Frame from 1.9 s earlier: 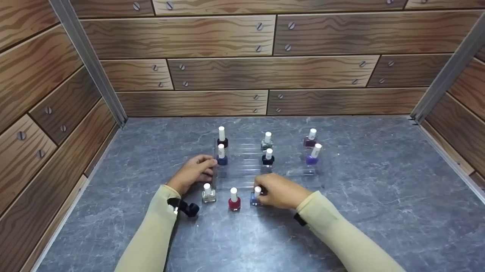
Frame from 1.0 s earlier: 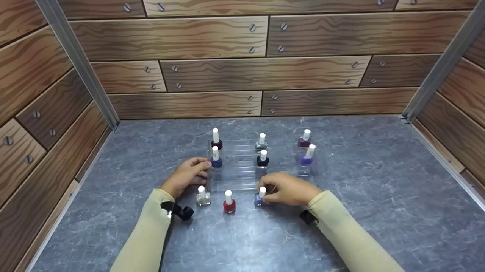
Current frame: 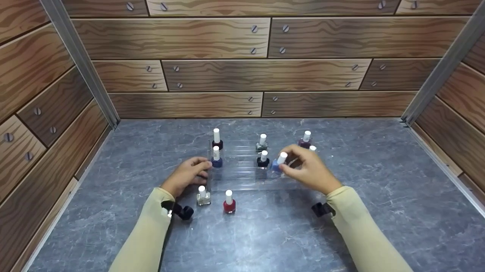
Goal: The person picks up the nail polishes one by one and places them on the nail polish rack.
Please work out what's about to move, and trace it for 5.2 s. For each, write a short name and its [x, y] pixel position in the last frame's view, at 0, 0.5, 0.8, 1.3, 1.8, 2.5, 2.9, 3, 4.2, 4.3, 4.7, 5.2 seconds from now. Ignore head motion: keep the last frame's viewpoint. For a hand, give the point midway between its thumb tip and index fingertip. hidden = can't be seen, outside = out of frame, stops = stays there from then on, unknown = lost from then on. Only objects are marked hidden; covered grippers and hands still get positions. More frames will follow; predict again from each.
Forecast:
light blue nail polish bottle: [280, 162] [287, 159] [290, 159] [297, 164] [302, 173] [303, 178] stops
right hand: [285, 167] [292, 161] [295, 162] [302, 168] [310, 174] [310, 178] [312, 178] [311, 178] [305, 154] [304, 155] [301, 156] [296, 160]

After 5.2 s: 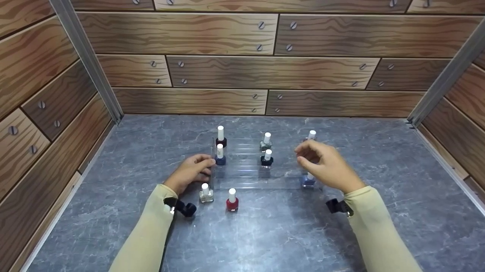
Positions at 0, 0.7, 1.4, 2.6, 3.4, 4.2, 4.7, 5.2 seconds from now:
bright red nail polish bottle: [232, 201] [232, 201] [232, 201] [232, 200] [237, 197] [281, 155] [285, 152] [282, 156]
left hand: [222, 163] [223, 164] [222, 163] [222, 163] [223, 163] [223, 163] [219, 154] [221, 153]
right hand: [301, 160] [300, 162] [307, 159] [242, 201] [245, 200] [288, 160] [291, 157] [289, 160]

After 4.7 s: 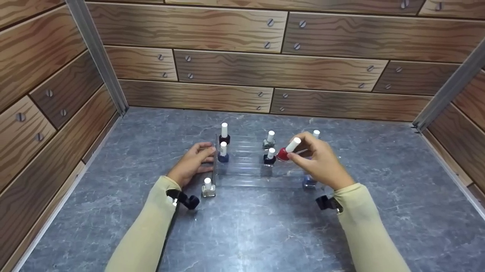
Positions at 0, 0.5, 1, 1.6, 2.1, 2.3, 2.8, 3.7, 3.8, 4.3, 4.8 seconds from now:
bright red nail polish bottle: [288, 150] [285, 154] [279, 160] [274, 167] [269, 173] stops
right hand: [295, 155] [292, 159] [285, 165] [280, 172] [278, 178] [277, 176] [278, 174] [292, 157] stops

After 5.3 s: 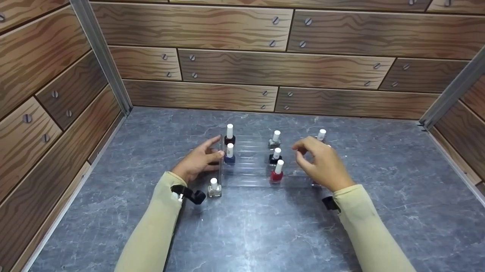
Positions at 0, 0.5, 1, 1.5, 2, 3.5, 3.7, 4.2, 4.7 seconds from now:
clear nail polish bottle: [214, 189] [214, 189] [214, 189] [214, 189] [212, 189] [271, 144] [272, 144] [274, 145] [269, 149]
right hand: [301, 155] [297, 155] [257, 179] [229, 187] [224, 193] [278, 150] [279, 150] [280, 149] [276, 155]

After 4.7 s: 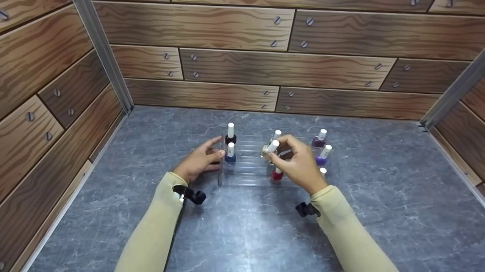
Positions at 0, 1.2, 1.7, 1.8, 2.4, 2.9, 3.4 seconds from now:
clear nail polish bottle: [270, 149] [256, 162] [235, 170] [232, 172] [226, 175] stops
right hand: [276, 155] [264, 169] [243, 175] [241, 175] [236, 176] [238, 176] [241, 175]

